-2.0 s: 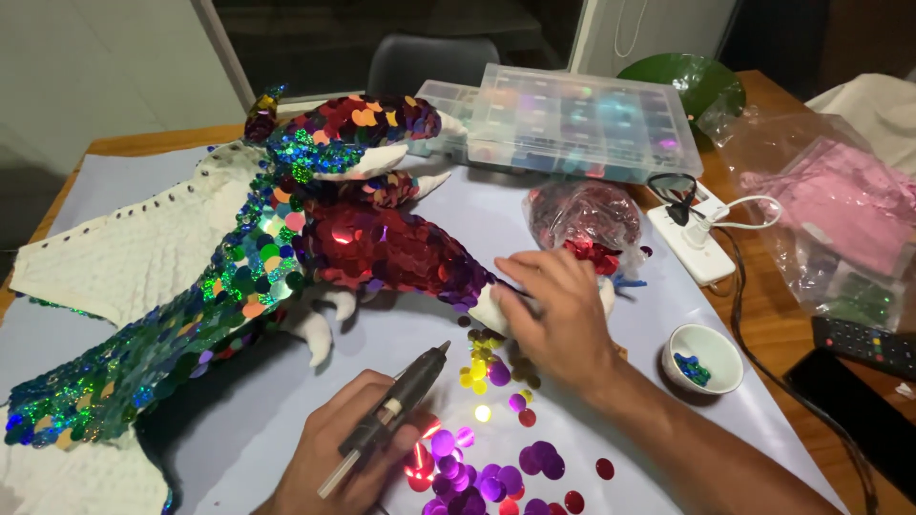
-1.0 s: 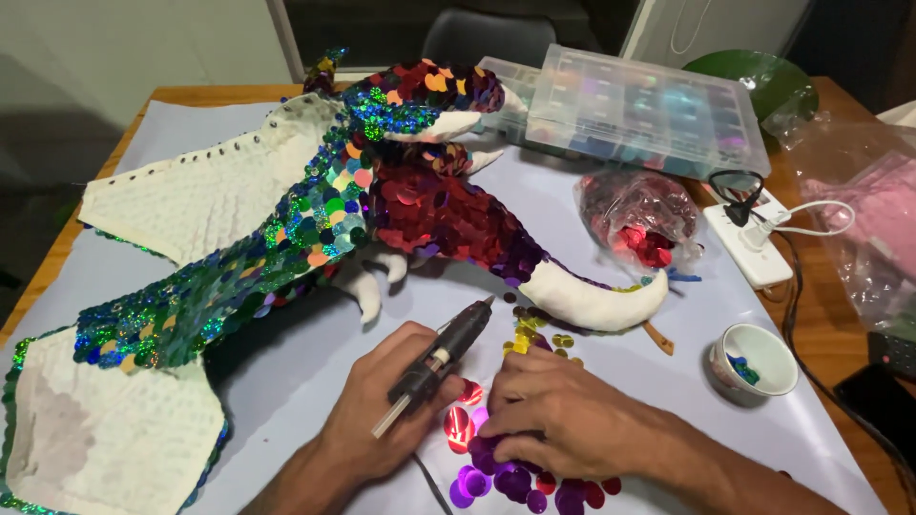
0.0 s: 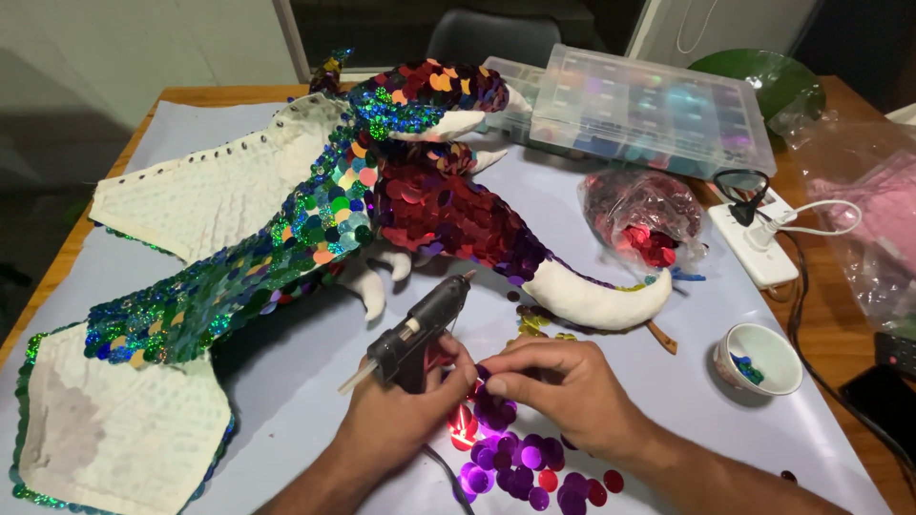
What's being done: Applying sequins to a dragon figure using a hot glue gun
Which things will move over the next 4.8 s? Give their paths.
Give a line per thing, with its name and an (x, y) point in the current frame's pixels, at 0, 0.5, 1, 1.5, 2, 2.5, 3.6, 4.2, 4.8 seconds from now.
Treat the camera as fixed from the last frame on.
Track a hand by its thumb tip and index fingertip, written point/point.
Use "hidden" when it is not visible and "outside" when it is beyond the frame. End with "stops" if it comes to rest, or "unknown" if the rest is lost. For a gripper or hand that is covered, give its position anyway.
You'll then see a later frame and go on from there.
black hot glue gun: (419, 325) (457, 361) (466, 368) (465, 370) (465, 371) (467, 369) (463, 363) (444, 345) (446, 347)
purple round sequin: (481, 375) (530, 313) (525, 321) (521, 323) (524, 322) (544, 300) (543, 259) (544, 260) hidden
left hand: (474, 365)/(467, 370) (481, 384)/(483, 374) (486, 392)/(473, 389) (488, 395)/(478, 389) (487, 394)/(469, 394) (486, 395)/(475, 390) (479, 393)/(474, 373) (463, 369)/(461, 360) (464, 370)/(452, 368)
right hand: (490, 385)/(480, 367) (541, 313)/(532, 314) (539, 322)/(523, 317) (533, 327)/(520, 320) (535, 325)/(525, 321) (552, 302)/(546, 298) (545, 273)/(547, 262) (517, 374)/(511, 372) (480, 395)/(477, 387)

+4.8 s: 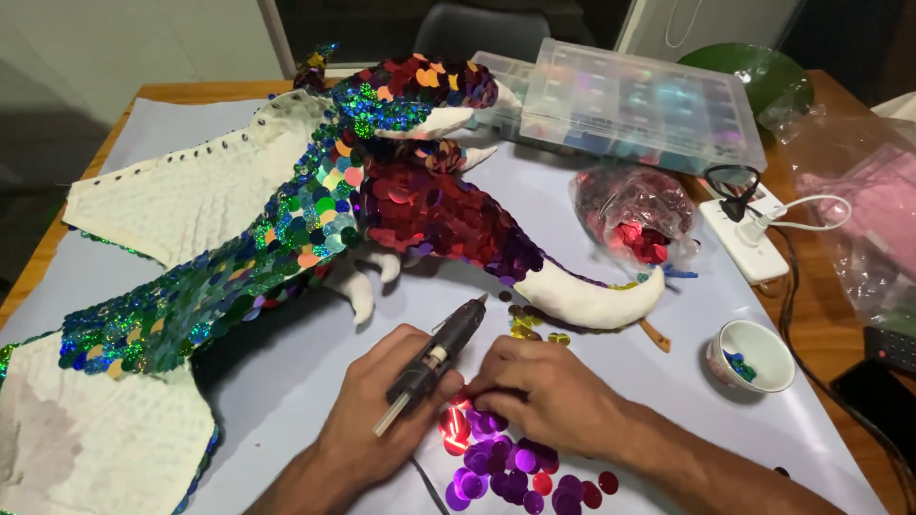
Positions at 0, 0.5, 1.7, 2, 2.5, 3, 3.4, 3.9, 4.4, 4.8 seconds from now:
black hot glue gun: (438, 352) (446, 356) (459, 369) (457, 370) (458, 372) (458, 371) (457, 370) (458, 370) (457, 369) (441, 355)
purple round sequin: (471, 396) (508, 338) (510, 325) (509, 323) (511, 321) (550, 266) (533, 267) stops
left hand: (457, 376)/(445, 373) (462, 382)/(451, 383) (476, 397)/(477, 379) (475, 396)/(480, 382) (476, 397)/(480, 383) (473, 396)/(485, 373) (473, 397)/(454, 398) (473, 397)/(466, 392) (474, 397)/(461, 392) (462, 384)/(448, 382)
right hand: (474, 400)/(470, 392) (511, 339)/(510, 342) (519, 326)/(510, 327) (520, 325)/(507, 329) (520, 324)/(512, 326) (546, 272)/(561, 285) (531, 276)/(539, 283) (530, 283)/(534, 275) (532, 284)/(533, 274) (545, 298)/(539, 289)

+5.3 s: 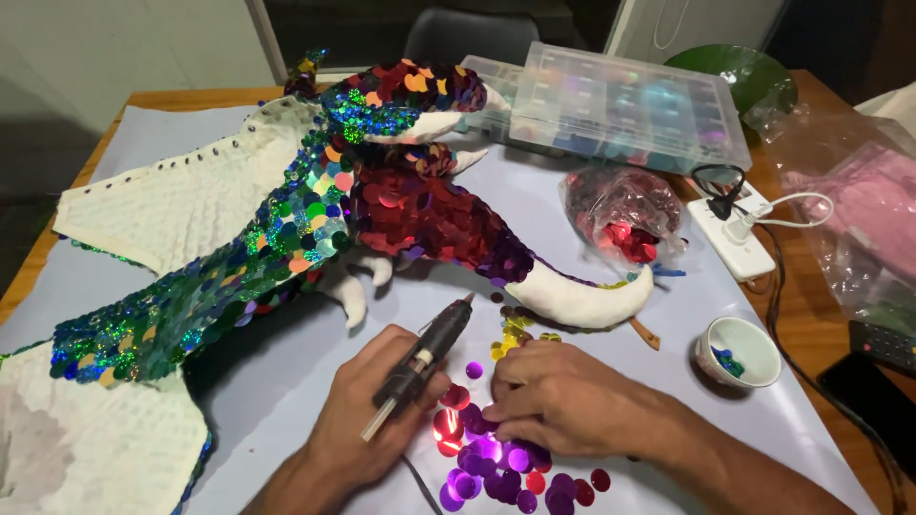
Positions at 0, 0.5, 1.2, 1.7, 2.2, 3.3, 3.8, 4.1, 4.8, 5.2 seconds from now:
black hot glue gun: (426, 352) (427, 362) (435, 365) (456, 378) (453, 376) (450, 374) (451, 372) (453, 372) (447, 368) (446, 365)
purple round sequin: (485, 422) (468, 383) (476, 367) (504, 325) (504, 325) (524, 304) (507, 285) (505, 281) (515, 272) hidden
left hand: (445, 379)/(437, 378) (473, 396)/(455, 379) (463, 386)/(452, 390) (473, 405)/(464, 394) (471, 404)/(469, 390) (466, 397)/(466, 384) (467, 405)/(444, 394) (469, 401)/(443, 391) (464, 395)/(441, 389) (463, 393)/(449, 387)
right hand: (489, 435)/(485, 420) (474, 388)/(472, 381) (486, 366)/(478, 373) (518, 327)/(511, 330) (518, 326)/(509, 328) (538, 305)/(533, 305) (504, 289)/(524, 312) (503, 289)/(526, 316) (538, 286)/(542, 288) (516, 284)/(545, 258)

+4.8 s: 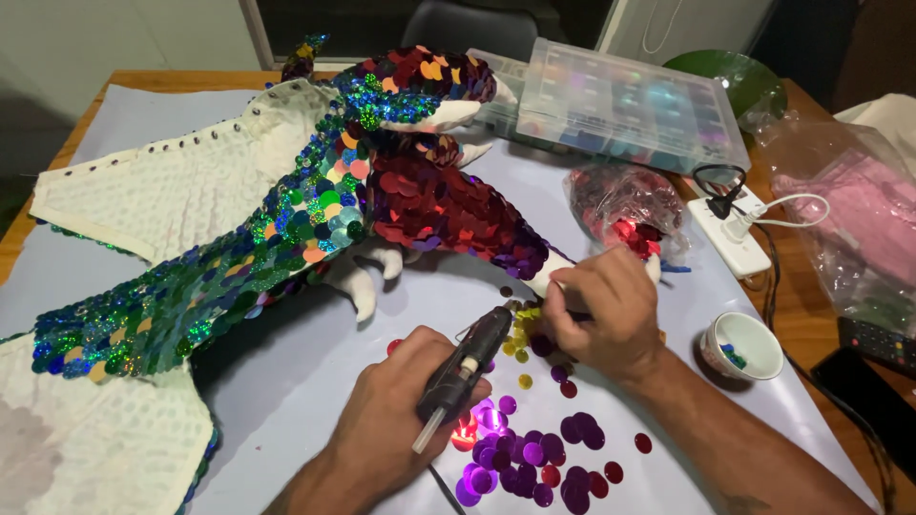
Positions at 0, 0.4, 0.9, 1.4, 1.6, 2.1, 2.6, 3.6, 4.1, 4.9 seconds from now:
purple round sequin: (560, 373) (560, 373) (560, 373) (560, 373) (560, 373) (560, 373) (560, 373) (557, 372) (561, 374) (528, 319)
left hand: (485, 389)/(460, 383) (484, 387)/(468, 381) (481, 384)/(461, 382) (483, 385)/(465, 380) (482, 384)/(463, 380) (481, 383)/(460, 381) (482, 382)/(459, 381) (479, 377)/(464, 366) (480, 381)/(466, 373) (490, 400)/(480, 386)
right hand: (555, 280)/(559, 282) (528, 278)/(557, 252) (526, 275)/(552, 255) (515, 286)/(546, 249) (520, 282)/(540, 264) (525, 275)/(539, 265) (529, 273)/(540, 268) (558, 386)/(561, 380) (567, 388)/(566, 376) (537, 317)/(533, 329)

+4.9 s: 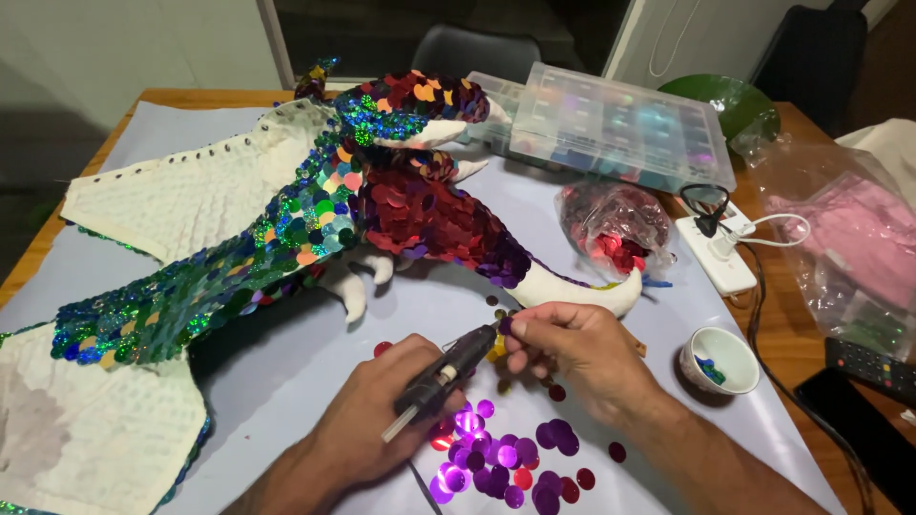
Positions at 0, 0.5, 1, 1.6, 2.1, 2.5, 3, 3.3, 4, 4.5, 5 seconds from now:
black hot glue gun: (447, 370) (448, 372) (449, 373) (441, 365) (441, 362) (440, 361) (441, 364) (440, 364) (438, 360) (432, 355) (420, 345)
purple round sequin: (507, 326) (501, 328) (503, 326) (489, 308) (490, 288) (489, 289) (496, 287) (499, 287) (504, 283) hidden hidden
left hand: (460, 399)/(453, 386) (464, 401)/(454, 390) (464, 402)/(447, 395) (449, 396)/(439, 379) (454, 388)/(434, 375) (452, 386)/(436, 377) (456, 388)/(435, 374) (453, 385)/(433, 375) (452, 383)/(434, 376) (447, 384)/(432, 372) (438, 373)/(429, 358)
right hand: (515, 324)/(510, 335) (512, 329)/(505, 330) (514, 328)/(507, 331) (485, 315)/(508, 335) (488, 292)/(509, 323) (486, 294)/(507, 321) (489, 296)/(511, 320) (494, 292)/(513, 318) (506, 294)/(538, 238) (505, 292)/(534, 240) (524, 378)/(526, 349)

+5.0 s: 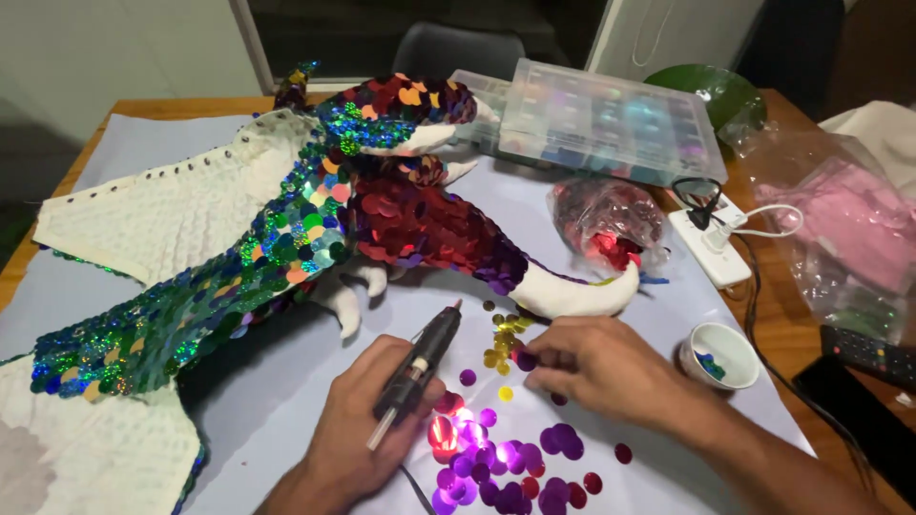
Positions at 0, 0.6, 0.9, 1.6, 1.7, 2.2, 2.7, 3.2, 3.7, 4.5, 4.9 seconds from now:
black hot glue gun: (419, 360) (414, 363) (412, 362) (440, 382) stops
purple round sequin: (467, 378) (468, 382) (468, 385) (494, 325) (494, 327) (491, 333) (492, 331) (543, 261) (538, 256) (537, 259) (529, 258)
left hand: (440, 389)/(430, 372) (436, 389)/(423, 381) (432, 383)/(423, 377) (459, 410)/(450, 392) (460, 412)/(451, 390) (459, 407)/(460, 393) (462, 412)/(460, 397) (461, 415)/(460, 391) stops
right hand: (526, 384)/(526, 354) (471, 402)/(459, 368) (472, 391)/(463, 386) (504, 325)/(502, 334) (505, 329)/(500, 333) (504, 336)/(498, 338) (505, 332)/(499, 334) (557, 267)/(554, 262) (550, 256)/(548, 252) (572, 266)/(546, 255) (539, 268)/(536, 262)

